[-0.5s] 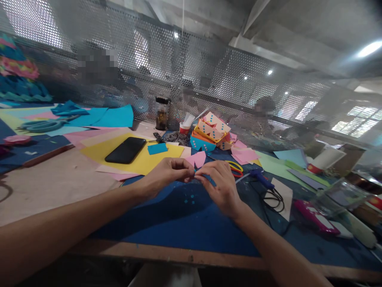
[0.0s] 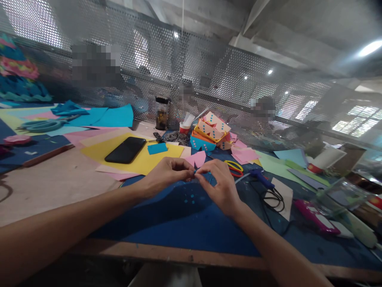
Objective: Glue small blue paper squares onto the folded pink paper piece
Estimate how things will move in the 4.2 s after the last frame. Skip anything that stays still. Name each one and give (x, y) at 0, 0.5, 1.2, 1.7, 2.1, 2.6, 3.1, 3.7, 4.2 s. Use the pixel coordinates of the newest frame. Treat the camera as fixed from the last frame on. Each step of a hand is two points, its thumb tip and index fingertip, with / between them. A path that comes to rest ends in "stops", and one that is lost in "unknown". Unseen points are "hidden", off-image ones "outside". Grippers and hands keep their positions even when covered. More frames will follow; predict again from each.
right hand: (198, 175)/(198, 175) (197, 175)/(198, 172) (198, 175)/(199, 175) (198, 173)/(199, 173) (198, 174)/(197, 175) (199, 172)/(199, 174) (197, 173)/(197, 175) (197, 175)/(193, 169) (196, 176)/(194, 173)

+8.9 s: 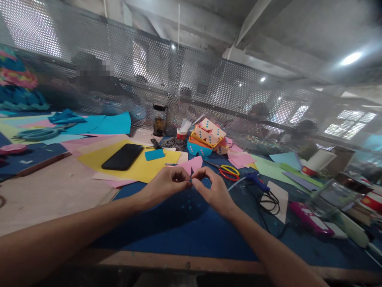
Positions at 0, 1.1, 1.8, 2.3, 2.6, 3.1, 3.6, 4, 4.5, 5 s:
red and yellow handled scissors: (225, 171) (225, 171) (222, 170) (235, 168) (219, 175) (204, 182) (204, 183) stops
small folded blue paper piece: (192, 180) (192, 178) (190, 179) (189, 179) (190, 179) (187, 171) stops
left hand: (192, 184)/(189, 185) (193, 181)/(190, 183) (191, 182)/(190, 184) (192, 181)/(189, 183) (192, 178)/(189, 179) (188, 173)/(186, 173) stops
right hand: (194, 181)/(193, 180) (196, 176)/(195, 178) (226, 172)/(227, 167) (238, 171)/(241, 167) (214, 183)/(213, 179) (207, 189)/(208, 187) (207, 192)/(208, 189) stops

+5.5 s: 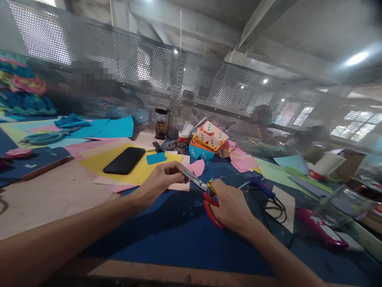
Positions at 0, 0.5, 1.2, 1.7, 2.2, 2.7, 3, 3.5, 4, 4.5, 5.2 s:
red and yellow handled scissors: (205, 190) (209, 181) (205, 185) (203, 190) (205, 190) (205, 192) (205, 192) (206, 193) (209, 185) (208, 175) (204, 176)
small folded blue paper piece: (187, 177) (193, 190) (197, 198) (188, 177) (186, 175) (186, 176) (186, 176) (187, 176) (193, 178) (195, 183) (196, 188)
left hand: (187, 178)/(189, 177) (196, 191)/(193, 191) (199, 199)/(196, 201) (188, 179)/(188, 178) (187, 175)/(188, 176) (187, 176)/(189, 176) (188, 175)/(190, 176) (188, 176)/(190, 177) (192, 178)/(190, 181) (195, 185)/(193, 188) (197, 189)/(194, 192)
right hand: (210, 198)/(212, 195) (201, 191)/(203, 194) (200, 199)/(202, 199) (207, 200)/(207, 195) (210, 200)/(208, 194) (210, 200)/(209, 197) (210, 201)/(209, 199) (210, 202)/(211, 200) (203, 191)/(209, 197) (195, 187)/(199, 189) (196, 191)/(198, 190)

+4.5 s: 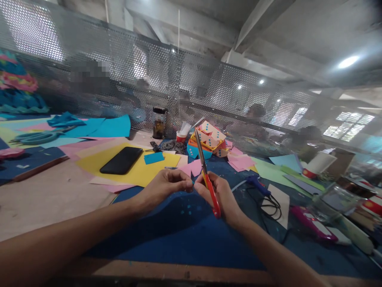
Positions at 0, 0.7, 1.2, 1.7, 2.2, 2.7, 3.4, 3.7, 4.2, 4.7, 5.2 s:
red and yellow handled scissors: (206, 175) (202, 175) (202, 180) (201, 181) (204, 175) (204, 177) (201, 184) (202, 181) (194, 185) (192, 191) (204, 185)
small folded blue paper piece: (193, 183) (194, 187) (195, 187) (193, 190) (192, 185) (193, 187) (193, 187) (193, 188) (191, 194) (188, 183) (185, 173)
left hand: (194, 184)/(191, 187) (195, 188)/(193, 191) (192, 188)/(194, 189) (193, 190)/(190, 191) (194, 183)/(190, 185) (194, 186)/(192, 186) (193, 186)/(190, 187) (195, 187)/(191, 188) (189, 193)/(191, 196) (191, 195)/(195, 194) (187, 172)/(184, 175)
right hand: (193, 186)/(197, 187) (194, 190)/(196, 189) (196, 194)/(197, 193) (195, 192)/(195, 192) (191, 190)/(195, 187) (195, 189)/(197, 190) (192, 192)/(194, 189) (194, 190)/(196, 190) (194, 199)/(197, 199) (194, 202)/(197, 202) (203, 191)/(205, 189)

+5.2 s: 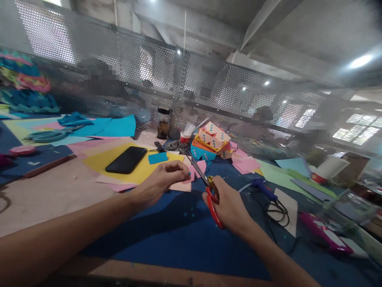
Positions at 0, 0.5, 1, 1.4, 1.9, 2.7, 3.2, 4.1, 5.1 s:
red and yellow handled scissors: (208, 187) (204, 189) (204, 191) (204, 191) (204, 192) (211, 180) (238, 176) hidden (238, 175)
small folded blue paper piece: (189, 174) (185, 168) (186, 169) (186, 169) (186, 170) (189, 171) (194, 192) (195, 197) (197, 193)
left hand: (191, 173)/(188, 176) (186, 167)/(185, 167) (187, 168)/(186, 169) (186, 168)/(185, 169) (187, 168)/(186, 170) (190, 170)/(188, 175) (195, 192)/(194, 196) (194, 196)/(197, 200) (193, 192)/(195, 191)
right hand: (207, 193)/(209, 191) (204, 195)/(208, 195) (205, 198)/(209, 200) (205, 198)/(210, 201) (206, 200)/(209, 201) (209, 185)/(217, 188) (239, 178)/(238, 172) (220, 174)/(215, 173) (203, 197)/(201, 198)

